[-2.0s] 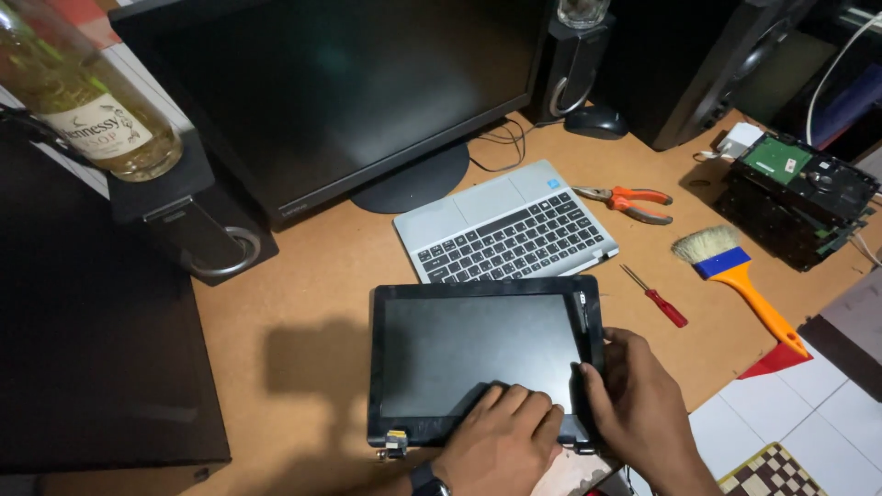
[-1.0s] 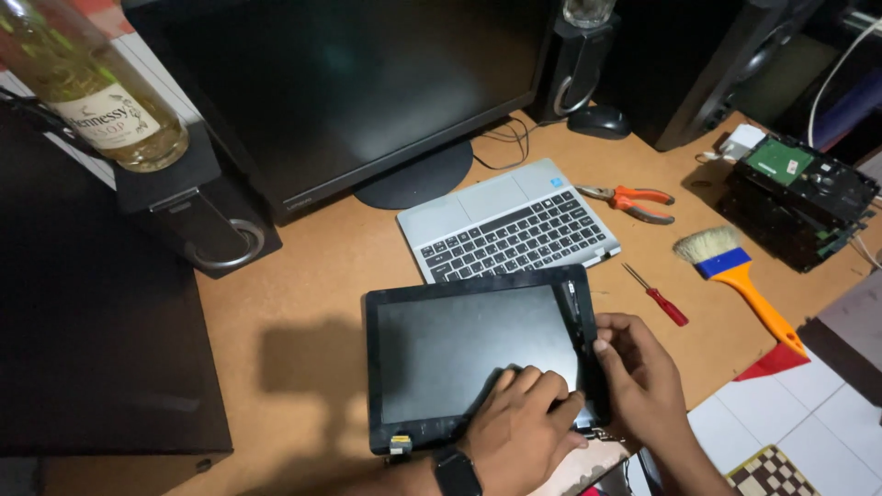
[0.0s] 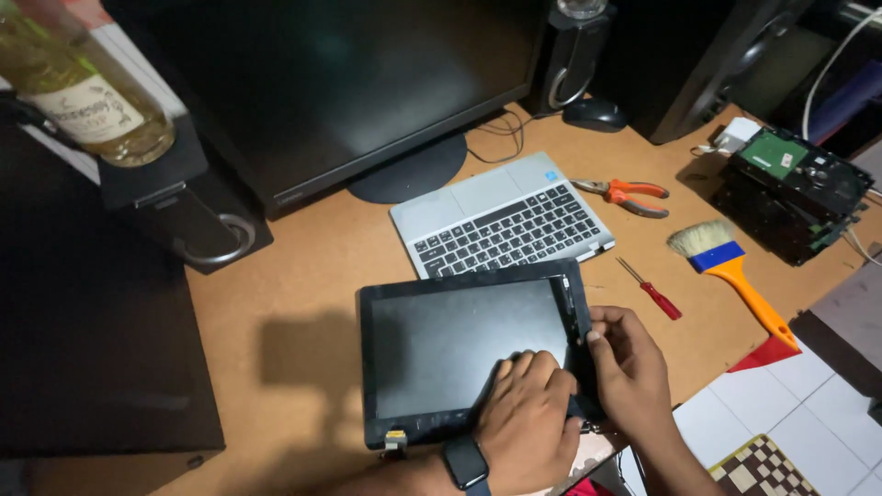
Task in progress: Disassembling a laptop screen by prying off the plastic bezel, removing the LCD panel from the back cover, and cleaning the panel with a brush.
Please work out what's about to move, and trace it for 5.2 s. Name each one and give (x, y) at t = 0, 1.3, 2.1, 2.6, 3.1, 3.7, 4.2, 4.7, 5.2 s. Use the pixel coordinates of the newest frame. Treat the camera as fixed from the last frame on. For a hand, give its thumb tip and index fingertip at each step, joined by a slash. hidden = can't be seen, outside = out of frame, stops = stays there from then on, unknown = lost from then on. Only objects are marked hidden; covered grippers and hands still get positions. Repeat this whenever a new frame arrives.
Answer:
black plastic screen bezel: (478, 353) (482, 353) (473, 351) (475, 354) (480, 345) (478, 349) (474, 349) (485, 336) (483, 335)
laptop LCD panel with back cover: (475, 351) (477, 352) (469, 350) (469, 351) (474, 344) (472, 348) (469, 348) (478, 337) (477, 334)
left hand: (579, 427)/(569, 401) (563, 418)/(553, 399) (525, 468)/(502, 408) (499, 432)/(502, 402) (490, 447)/(501, 401) (489, 436)/(469, 407) (487, 431)/(471, 409) (497, 429)/(492, 382) (498, 413)/(487, 399)
right hand: (595, 334)/(587, 317) (594, 336)/(590, 314) (585, 339)/(582, 311) (587, 333)/(586, 310) (592, 332)/(587, 309) (590, 327)/(585, 302) (587, 330)/(579, 306) (597, 314)/(591, 289) (593, 310)/(588, 283)

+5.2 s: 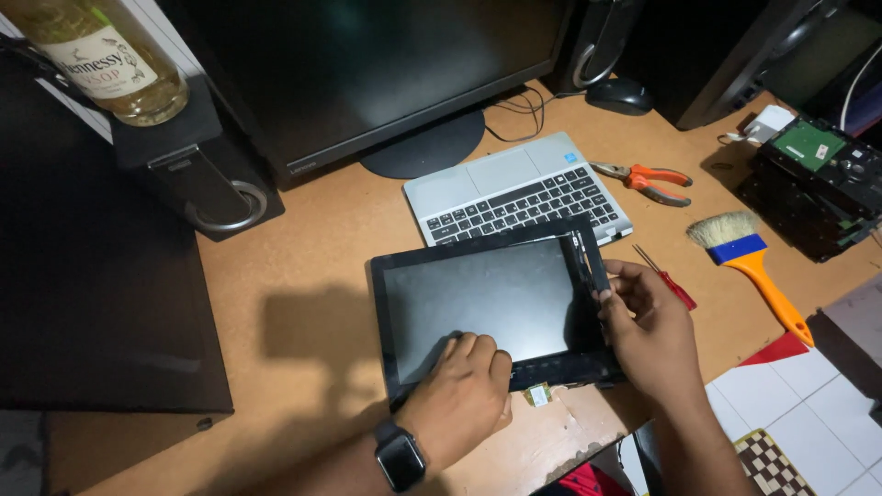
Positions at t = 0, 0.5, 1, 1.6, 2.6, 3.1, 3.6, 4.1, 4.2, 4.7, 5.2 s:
black plastic screen bezel: (491, 314) (488, 316) (510, 315) (515, 323) (538, 312) (542, 308) (548, 309) (553, 309) (553, 310) (555, 317) (549, 324)
laptop LCD panel with back cover: (485, 313) (484, 315) (502, 312) (508, 320) (529, 310) (530, 308) (535, 307) (538, 307) (538, 308) (541, 315) (542, 318)
left hand: (502, 393)/(491, 378) (506, 390)/(493, 381) (503, 411)/(492, 369) (491, 420)/(474, 396) (455, 410)/(459, 389) (465, 397)/(448, 395) (460, 387)/(461, 391) (476, 391)/(469, 395) (478, 395)/(474, 394) (474, 447)/(487, 403) (471, 454)/(480, 400)
right hand: (605, 296)/(602, 268) (599, 311)/(603, 275) (538, 380)/(544, 372) (494, 411)/(506, 389) (531, 408)/(535, 382) (528, 407)/(523, 390) (520, 416)/(515, 394) (517, 422)/(516, 395) (517, 423)/(517, 398) (519, 435)/(515, 408) (524, 438)/(518, 404)

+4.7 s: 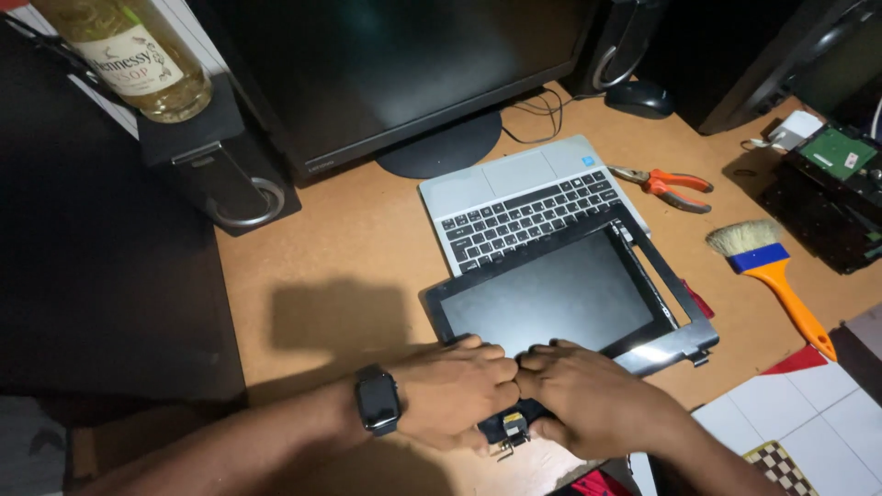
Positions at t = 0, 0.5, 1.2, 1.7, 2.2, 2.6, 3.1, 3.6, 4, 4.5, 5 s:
black plastic screen bezel: (569, 320) (563, 327) (568, 309) (552, 310) (557, 302) (555, 299) (548, 293) (556, 298) (681, 228) (791, 150) (711, 162)
laptop LCD panel with back cover: (555, 317) (556, 320) (558, 310) (551, 309) (553, 301) (550, 299) (553, 298) (555, 296) (560, 298) (557, 297) (496, 307)
left hand: (485, 447)/(498, 404) (481, 454)/(491, 400) (469, 386)/(472, 372) (517, 417)/(500, 387) (514, 417)/(497, 387) (513, 417)/(501, 393) (513, 422)/(513, 385) (525, 411)/(506, 396) (494, 387)/(497, 333) (496, 364)/(489, 330) (383, 305)/(405, 273)
right hand: (530, 437)/(526, 409) (535, 440)/(529, 406) (580, 413)/(569, 394) (578, 448)/(547, 397) (548, 421)/(558, 407) (566, 417)/(583, 411) (550, 429)/(564, 403) (534, 413)/(542, 398) (752, 332)/(768, 346) outside (823, 192)/(814, 183)

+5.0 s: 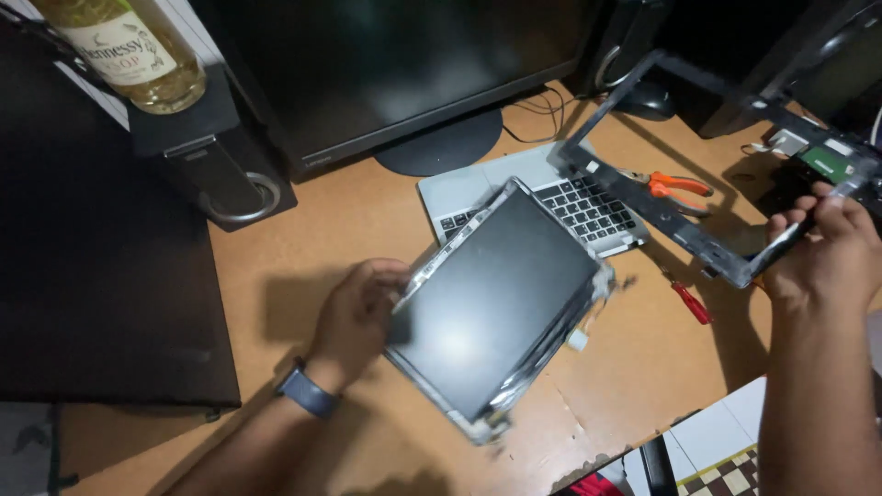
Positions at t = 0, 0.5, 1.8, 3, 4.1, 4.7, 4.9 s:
black plastic screen bezel: (717, 168) (630, 184) (587, 191) (586, 184) (536, 203) stops
laptop LCD panel with back cover: (496, 310) (492, 375) (514, 403) (506, 399) (505, 398) (510, 391) (511, 392)
small red screwdriver: (682, 292) (682, 292) (682, 281) (720, 222) (633, 322) (631, 307) (591, 288)
left hand: (382, 305)/(405, 274) (398, 299)/(417, 301) (488, 319)/(489, 294) (474, 303)/(468, 303) (494, 464)/(503, 393) (516, 469)/(544, 415) (522, 468)/(546, 416)
right hand: (825, 201)/(817, 192) (734, 182)/(732, 172) (675, 295)/(683, 287) (688, 216)/(679, 212) (641, 330)/(640, 309) (625, 311)/(632, 303) (598, 285)/(599, 284)

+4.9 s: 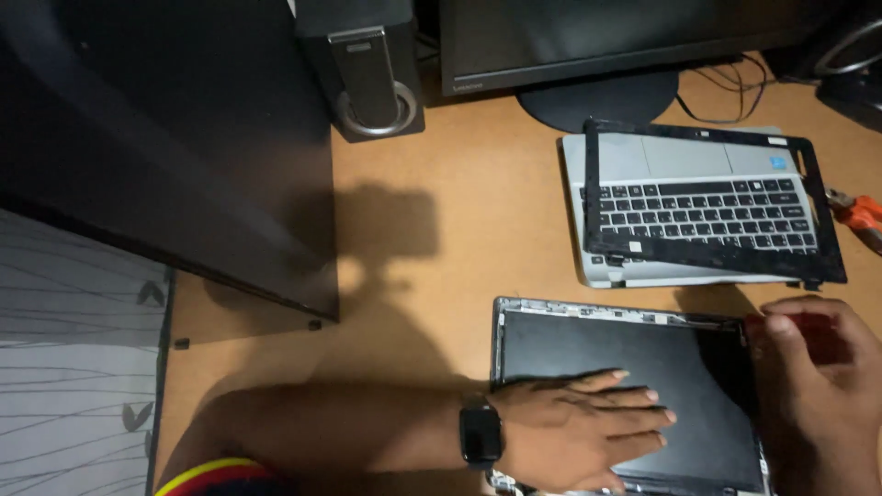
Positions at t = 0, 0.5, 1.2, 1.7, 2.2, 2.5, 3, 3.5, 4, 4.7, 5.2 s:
small red screwdriver: (786, 325) (828, 333) outside outside (858, 347) (845, 346) (837, 343) (822, 363) (840, 470) outside outside
left hand: (619, 487)/(656, 441) (519, 306)/(540, 311) (521, 310)/(534, 301) (529, 296)/(533, 295) (530, 294)/(536, 297) (523, 293)/(533, 289) (526, 293)/(535, 295) (518, 292)/(537, 294) (518, 292)/(534, 296) (519, 294)/(532, 296) (519, 295)/(527, 299)
right hand: (774, 319)/(776, 318) (828, 324)/(814, 330) outside outside (867, 332)/(848, 349) (850, 329)/(831, 340) (823, 328)/(824, 340) (787, 351)/(786, 355) (811, 475)/(800, 464) (784, 494)/outside (797, 484)/(810, 494)

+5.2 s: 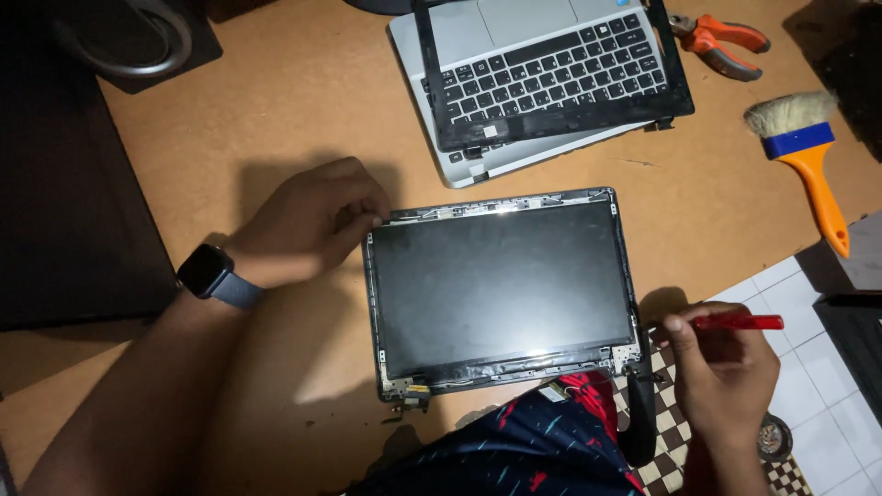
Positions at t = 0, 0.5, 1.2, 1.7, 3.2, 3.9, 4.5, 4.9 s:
laptop LCD panel with back cover: (500, 292) (500, 294) (502, 293) (500, 295) (493, 301) (497, 306) (502, 311) (509, 313)
small red screwdriver: (717, 322) (792, 263) (655, 176) (651, 177) (642, 159) hidden hidden hidden
left hand: (372, 219)/(382, 221) (371, 219)/(379, 223) (400, 298)/(367, 254) (403, 325)/(362, 253) (404, 319)/(373, 248) (419, 346)/(382, 251) (429, 346)/(383, 250) (432, 346)/(384, 252)
right hand: (668, 315)/(680, 320) (731, 240)/(741, 249) (653, 196)/(670, 174) (666, 202)/(662, 190) (570, 235)/(555, 223) (545, 194)/(534, 209) (549, 207)/(553, 226) (546, 217)/(542, 223)

